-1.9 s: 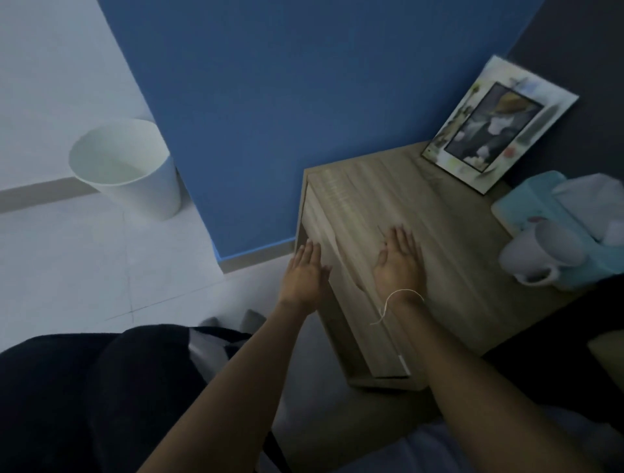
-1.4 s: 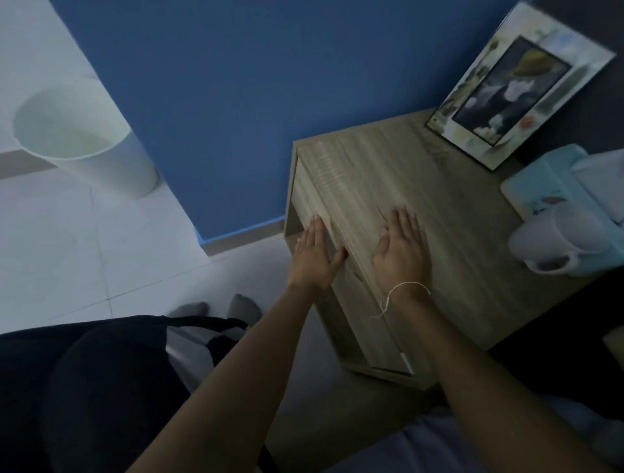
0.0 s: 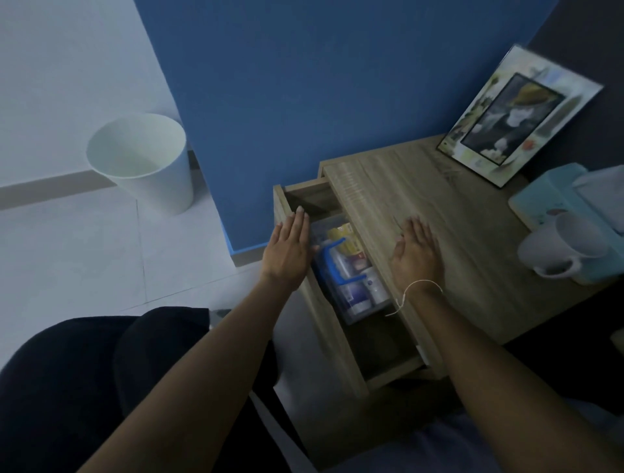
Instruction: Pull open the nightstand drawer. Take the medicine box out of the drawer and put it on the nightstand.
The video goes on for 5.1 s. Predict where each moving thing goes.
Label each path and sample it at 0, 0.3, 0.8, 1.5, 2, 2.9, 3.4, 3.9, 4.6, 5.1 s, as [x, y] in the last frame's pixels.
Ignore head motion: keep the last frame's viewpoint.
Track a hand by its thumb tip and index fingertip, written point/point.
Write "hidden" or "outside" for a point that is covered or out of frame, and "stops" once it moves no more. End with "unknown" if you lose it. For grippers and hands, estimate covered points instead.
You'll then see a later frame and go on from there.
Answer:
wooden nightstand drawer: [346, 288] [344, 287] [327, 295] [320, 305] stops
clear medicine box with blue handle: [349, 270] [349, 270] [349, 270] [349, 270] [349, 270] [313, 275] [320, 271] [321, 260] [358, 205] [414, 200]
left hand: [315, 241]/[304, 211] [303, 245]/[298, 214] [275, 256]/[266, 225] [281, 250]/[265, 221] [311, 230]/[296, 208] [319, 237]/[299, 222] [319, 231]/[295, 221] [316, 215]/[292, 218] [336, 143]/[314, 141] [376, 162]/[364, 150]
right hand: [403, 239]/[410, 219] [402, 238]/[411, 217] [396, 237]/[412, 218] [395, 233]/[413, 213] [294, 310]/[333, 266] [295, 330]/[331, 267] [313, 325]/[347, 274] [313, 317]/[349, 269] [350, 266]/[397, 209] [429, 248]/[454, 194]

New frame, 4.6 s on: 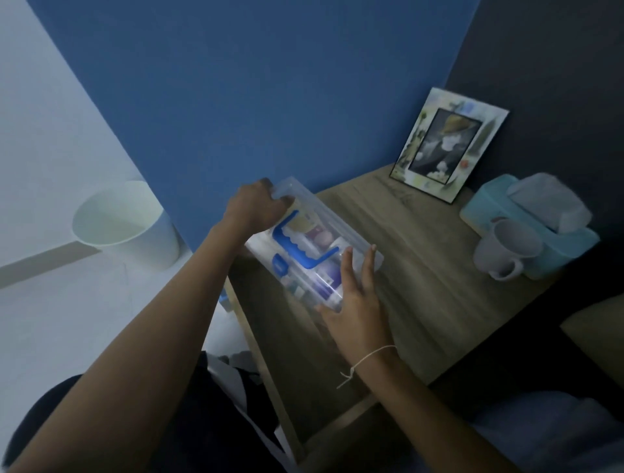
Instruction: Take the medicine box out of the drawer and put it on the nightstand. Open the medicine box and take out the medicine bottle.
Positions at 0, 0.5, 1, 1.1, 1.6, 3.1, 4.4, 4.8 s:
clear medicine box with blue handle: [312, 246] [366, 230] [365, 216] [367, 210] [368, 204] [364, 205] [365, 203] [365, 199]
left hand: [289, 193]/[272, 193] [328, 203]/[319, 193] [337, 230]/[324, 198] [340, 223]/[328, 192] [343, 215]/[329, 184] [351, 220]/[346, 224] [322, 230]/[299, 204] [320, 203]/[314, 177]
right hand: [317, 300]/[346, 244] [389, 271]/[399, 221] [380, 253]/[417, 230] [383, 246]/[418, 224] [385, 239]/[421, 219] [388, 248]/[400, 241] [389, 246]/[427, 226] [405, 237]/[428, 216]

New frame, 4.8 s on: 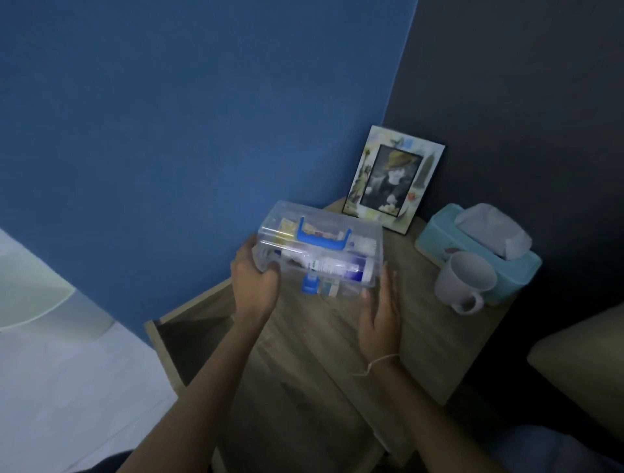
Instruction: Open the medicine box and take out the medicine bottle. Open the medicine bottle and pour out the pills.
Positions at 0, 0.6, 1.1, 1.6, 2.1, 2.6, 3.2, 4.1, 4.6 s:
clear medicine box with blue handle: [320, 252] [327, 252] [334, 264] [330, 267] stops
small clear medicine bottle: hidden hidden hidden hidden hidden hidden hidden [335, 369] [346, 383]
pink bottle cap: [329, 247] [329, 247] [329, 247] [329, 247] [329, 247] hidden hidden [346, 364] [356, 376]
left hand: [271, 260]/[261, 231] [287, 211]/[277, 190] [299, 227]/[281, 202] [295, 232]/[284, 204] [323, 248]/[329, 232] [344, 255]/[342, 249] [343, 255]/[339, 243] [350, 374]/[355, 355] [359, 385]/[367, 362]
right hand: [366, 288]/[387, 261] [372, 212]/[391, 195] [353, 228]/[387, 212] [380, 241]/[402, 226] [353, 315]/[382, 291] [355, 313]/[385, 293] [353, 316]/[385, 292] [355, 350]/[338, 356] [364, 370]/[346, 368]

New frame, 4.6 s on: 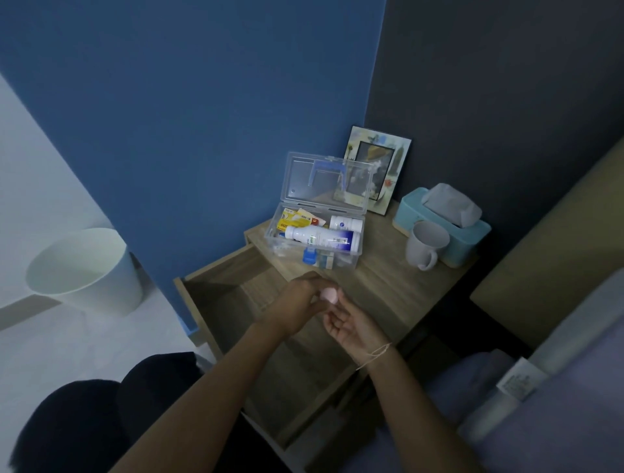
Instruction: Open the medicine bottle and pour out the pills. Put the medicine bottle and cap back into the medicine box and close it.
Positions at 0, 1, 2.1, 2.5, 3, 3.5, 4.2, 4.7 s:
small clear medicine bottle: [323, 302] [341, 306] [350, 291] [349, 296] [368, 316] [364, 319] stops
pink bottle cap: [329, 295] [346, 297] [354, 280] [348, 287] [341, 294] [347, 310] stops
left hand: [331, 302]/[338, 288] [348, 307]/[353, 290] [357, 281]/[363, 274] [356, 274]/[345, 274] [344, 303]/[345, 291] [346, 316]/[349, 303] [346, 318]/[347, 301] [355, 289]/[363, 262]
right hand: [335, 293]/[324, 296] [354, 296]/[336, 296] [354, 291]/[348, 279] [342, 302]/[343, 286] [360, 324]/[365, 308] [354, 323]/[364, 310] [355, 325]/[364, 312] [403, 271]/[425, 261]

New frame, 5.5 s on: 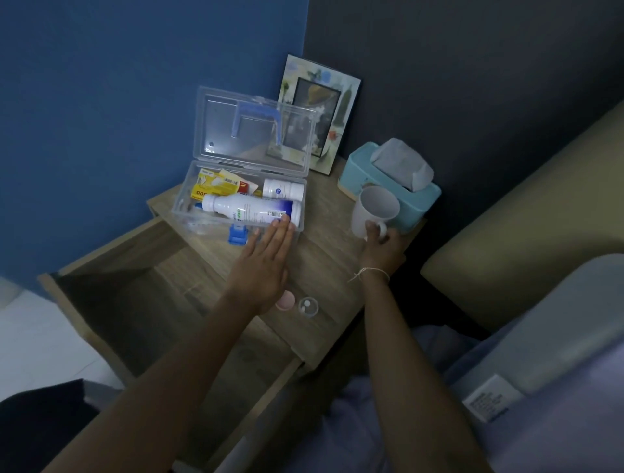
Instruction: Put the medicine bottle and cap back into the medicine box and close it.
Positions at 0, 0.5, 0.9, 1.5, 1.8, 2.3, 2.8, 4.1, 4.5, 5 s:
clear medicine box with blue handle: [243, 205] [243, 205] [243, 205] [243, 205] [243, 205] [243, 205] [255, 207] [247, 206] [245, 206] [235, 206]
white mug: [374, 212] [346, 253] [342, 268] [336, 271] stops
left hand: [288, 262]/[290, 222] [289, 256]/[289, 221] [290, 258]/[289, 223] [284, 272]/[275, 232] [256, 281]/[244, 240] [215, 265]/[203, 224] [217, 146]/[192, 134] [198, 192]/[188, 182] [184, 216]/[171, 217] [215, 243]/[216, 237]
right hand: [370, 222]/[373, 236] [340, 271]/[351, 284] [337, 293]/[350, 297] [320, 292]/[364, 273] [311, 294]/[339, 265] [280, 271]/[310, 235] [300, 136]/[309, 147] [268, 199]/[292, 170] stops

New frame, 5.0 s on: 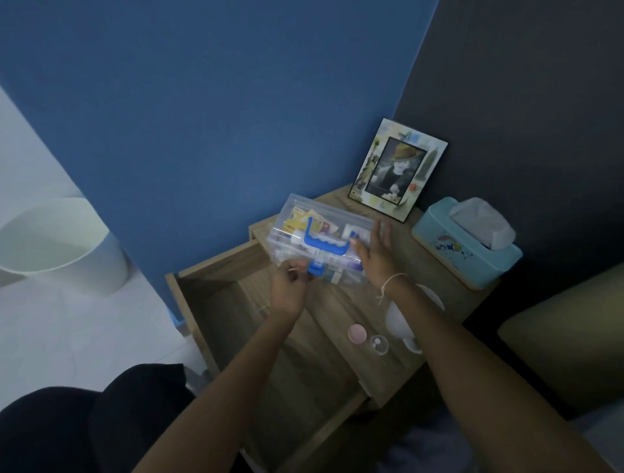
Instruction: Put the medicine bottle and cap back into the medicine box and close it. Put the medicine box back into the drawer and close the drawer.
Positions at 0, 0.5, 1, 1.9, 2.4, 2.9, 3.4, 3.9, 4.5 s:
clear medicine box with blue handle: [322, 241] [321, 239] [321, 240] [323, 240] [326, 241] [254, 285] [260, 329] [267, 328] [257, 329]
left hand: [306, 272]/[307, 266] [316, 258]/[301, 248] [314, 256]/[306, 229] [312, 266]/[305, 230] [287, 207]/[280, 214] [209, 235]/[210, 234] [226, 283]/[227, 282] [254, 300]/[244, 279] [262, 328]/[245, 287]
right hand: [352, 239]/[376, 219] [355, 239]/[368, 217] [356, 239]/[366, 218] [356, 238]/[365, 217] [360, 226]/[373, 236] [287, 286]/[294, 286] [278, 343]/[288, 339] [280, 347]/[290, 342] [271, 357]/[291, 329]

